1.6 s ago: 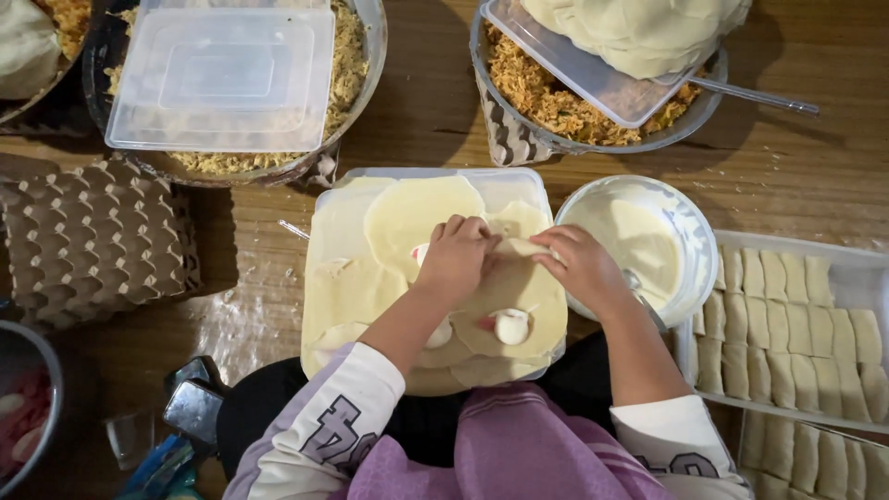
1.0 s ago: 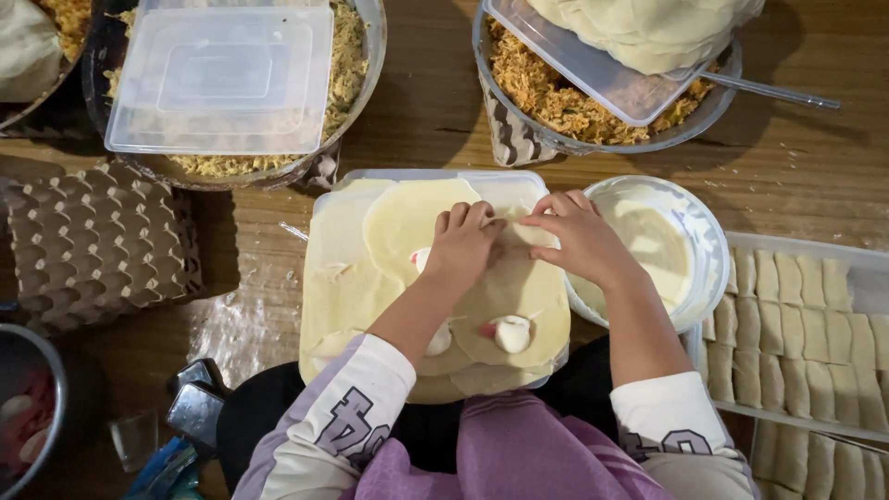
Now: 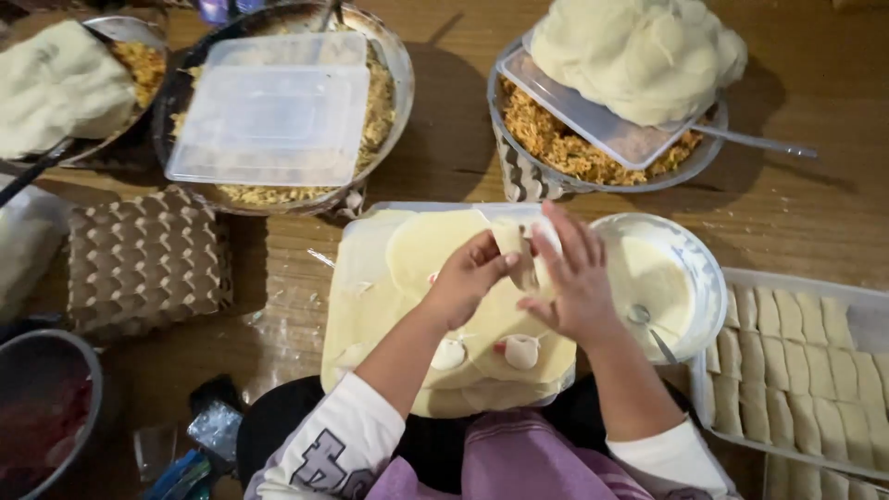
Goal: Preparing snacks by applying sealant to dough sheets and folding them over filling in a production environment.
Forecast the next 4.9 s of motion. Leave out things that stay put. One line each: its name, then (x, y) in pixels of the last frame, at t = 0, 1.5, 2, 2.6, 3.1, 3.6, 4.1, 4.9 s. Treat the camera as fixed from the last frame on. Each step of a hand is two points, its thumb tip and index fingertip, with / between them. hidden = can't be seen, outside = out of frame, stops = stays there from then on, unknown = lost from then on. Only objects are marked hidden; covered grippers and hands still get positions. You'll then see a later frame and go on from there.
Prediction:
filled dough wrapper roll: (514, 251) (482, 333) (532, 318) outside (870, 319) hidden hidden hidden
dough wrapper with folded edge: (367, 322) (367, 322) (367, 322) (367, 322) (367, 322) (377, 339) (333, 329) (333, 329)
left hand: (521, 259)/(518, 248) (453, 315)/(486, 305) (509, 300)/(514, 278) (409, 318)/(415, 313) unknown
right hand: (515, 308)/(531, 223) (501, 410)/(492, 308) (530, 327)/(532, 296) (866, 317)/(870, 317) (859, 325)/(873, 332) unknown

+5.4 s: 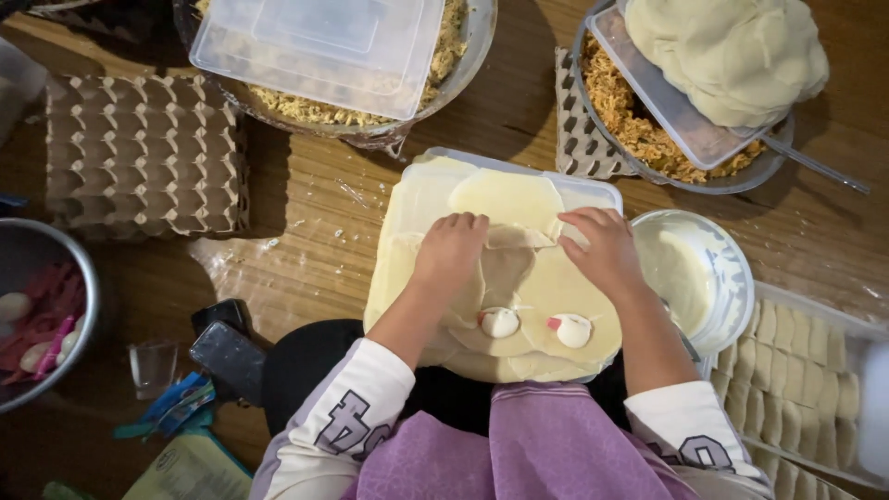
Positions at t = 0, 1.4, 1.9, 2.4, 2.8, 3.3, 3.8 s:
filled dough wrapper roll: (511, 219) (509, 219) (512, 216) (510, 196) (514, 190) (513, 205) (517, 192)
left hand: (474, 237)/(476, 231) (496, 244)/(497, 230) (498, 223)/(493, 212) (497, 200)/(496, 189) (498, 200)/(494, 184) (499, 212)/(498, 207) (504, 185)/(508, 184)
right hand: (561, 242)/(555, 221) (521, 252)/(524, 231) (530, 235)/(532, 216) (532, 205)/(531, 188) (529, 201)/(517, 179) (533, 223)/(526, 203) (537, 190)/(534, 182)

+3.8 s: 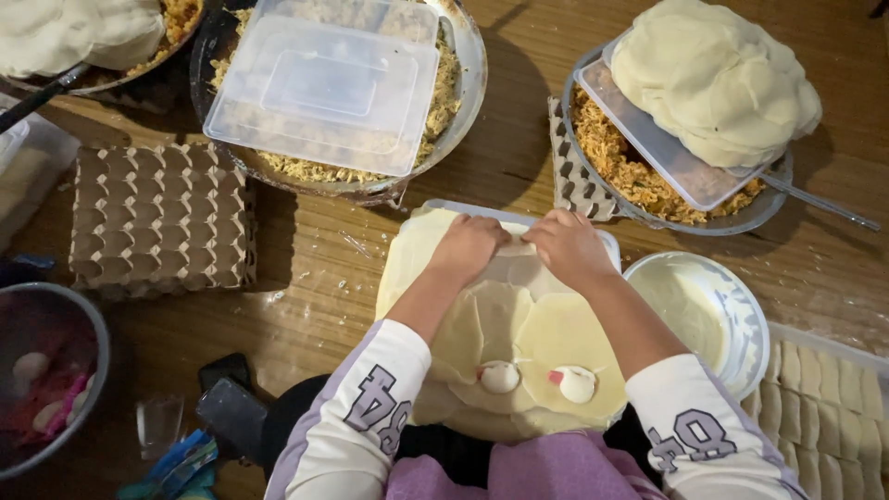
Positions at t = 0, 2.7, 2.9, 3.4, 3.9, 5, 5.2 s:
filled dough wrapper roll: (515, 244) outside outside outside hidden hidden hidden
left hand: (500, 242)/(505, 239) (374, 365)/(366, 351) (353, 385)/(345, 375) (372, 354)/(366, 348) (361, 366)/(352, 357) (560, 383)/(557, 372) (558, 387)/(552, 373)
right hand: (533, 245)/(529, 237) outside outside outside (852, 379)/(860, 357) (603, 375)/(601, 370) (583, 397)/(581, 382)

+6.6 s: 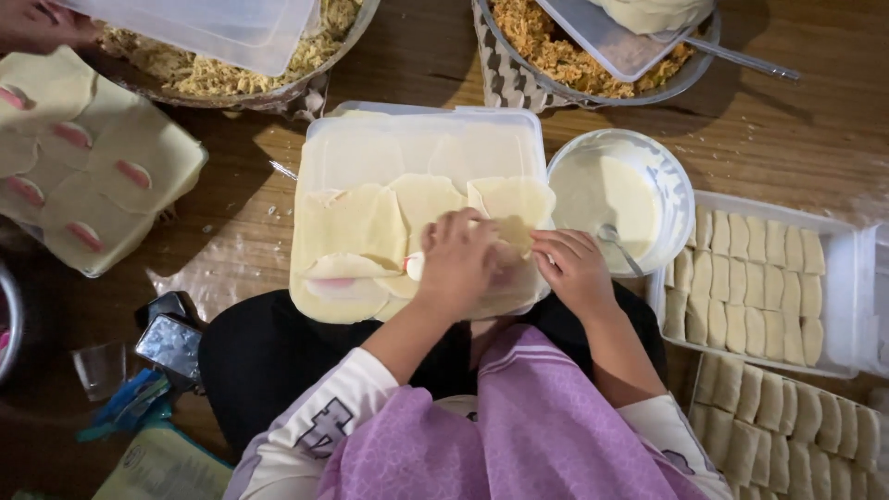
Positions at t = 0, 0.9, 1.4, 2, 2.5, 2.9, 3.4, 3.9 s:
filled dough wrapper roll: (511, 233) (501, 234) (500, 235) (496, 229) (491, 228) (487, 229) (498, 229) (501, 237)
left hand: (500, 258)/(495, 233) (486, 269)/(483, 247) (480, 257)/(480, 239) (482, 245)/(477, 227) (479, 253)/(476, 241) (480, 264)/(476, 249) (483, 265)/(480, 242) (480, 250)/(481, 232)
right hand: (533, 249)/(528, 246) (506, 270)/(503, 243) (509, 260)/(510, 237) (505, 213)/(511, 212) (500, 210)/(511, 213) (492, 224)/(501, 224) (508, 236)/(512, 224) (514, 258)/(518, 234)

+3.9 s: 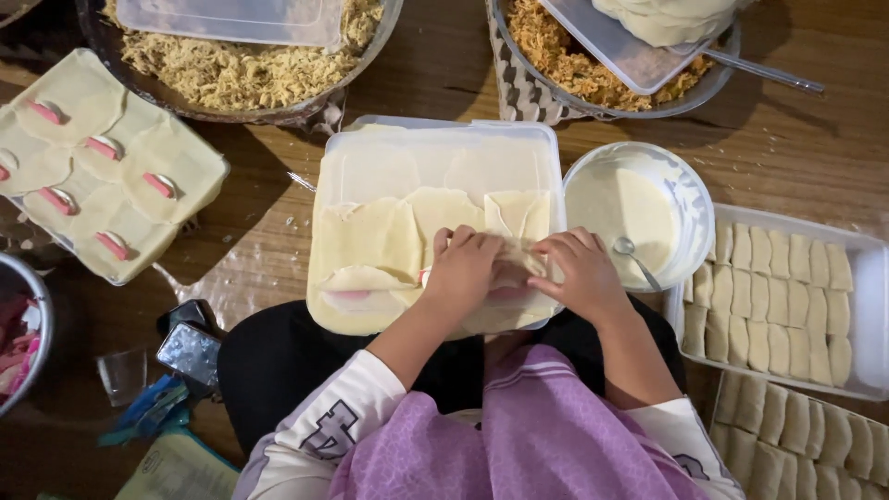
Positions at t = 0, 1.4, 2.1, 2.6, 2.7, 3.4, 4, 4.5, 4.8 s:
filled dough wrapper roll: (517, 253) (521, 202) (539, 180) (536, 240) (551, 239) (718, 309) hidden hidden hidden
dough wrapper with folded edge: (368, 250) (368, 250) (368, 250) (368, 250) (368, 250) (368, 250) (357, 254) (327, 268) (319, 257)
left hand: (496, 267)/(497, 248) (494, 202)/(499, 186) (515, 207)/(529, 172) (477, 206)/(553, 207) (494, 229)/(542, 222) (516, 304)/(535, 283) (318, 276)/(322, 266) (272, 262)/(275, 263) (286, 286)/(286, 277)
right hand: (531, 275)/(535, 251) (543, 211)/(546, 198) (543, 190)/(553, 158) (518, 294)/(549, 215) (559, 274)/(579, 221) (706, 320)/(718, 332) (662, 281)/(679, 267) (316, 229)/(309, 219) (315, 180)/(305, 171)

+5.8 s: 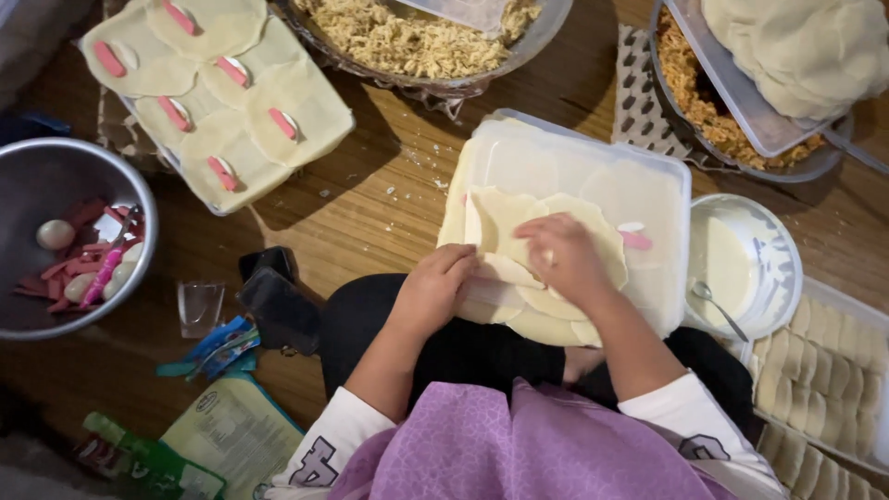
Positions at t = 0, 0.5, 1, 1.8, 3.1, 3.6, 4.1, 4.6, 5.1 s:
left hand: (471, 272)/(476, 264) (514, 312)/(516, 275) (528, 312)/(516, 273) (467, 254)/(470, 245) (515, 306)/(509, 277) (516, 306)/(512, 276) (479, 287)/(481, 254) (485, 257)/(483, 239) (482, 239)/(481, 228)
right hand: (531, 251)/(518, 239) (549, 258)/(556, 257) (539, 248)/(547, 234) (510, 253)/(516, 227) (529, 237)/(531, 231) (522, 220)/(524, 217) (499, 283)/(503, 259) (510, 271)/(512, 252) (522, 251)/(521, 232)

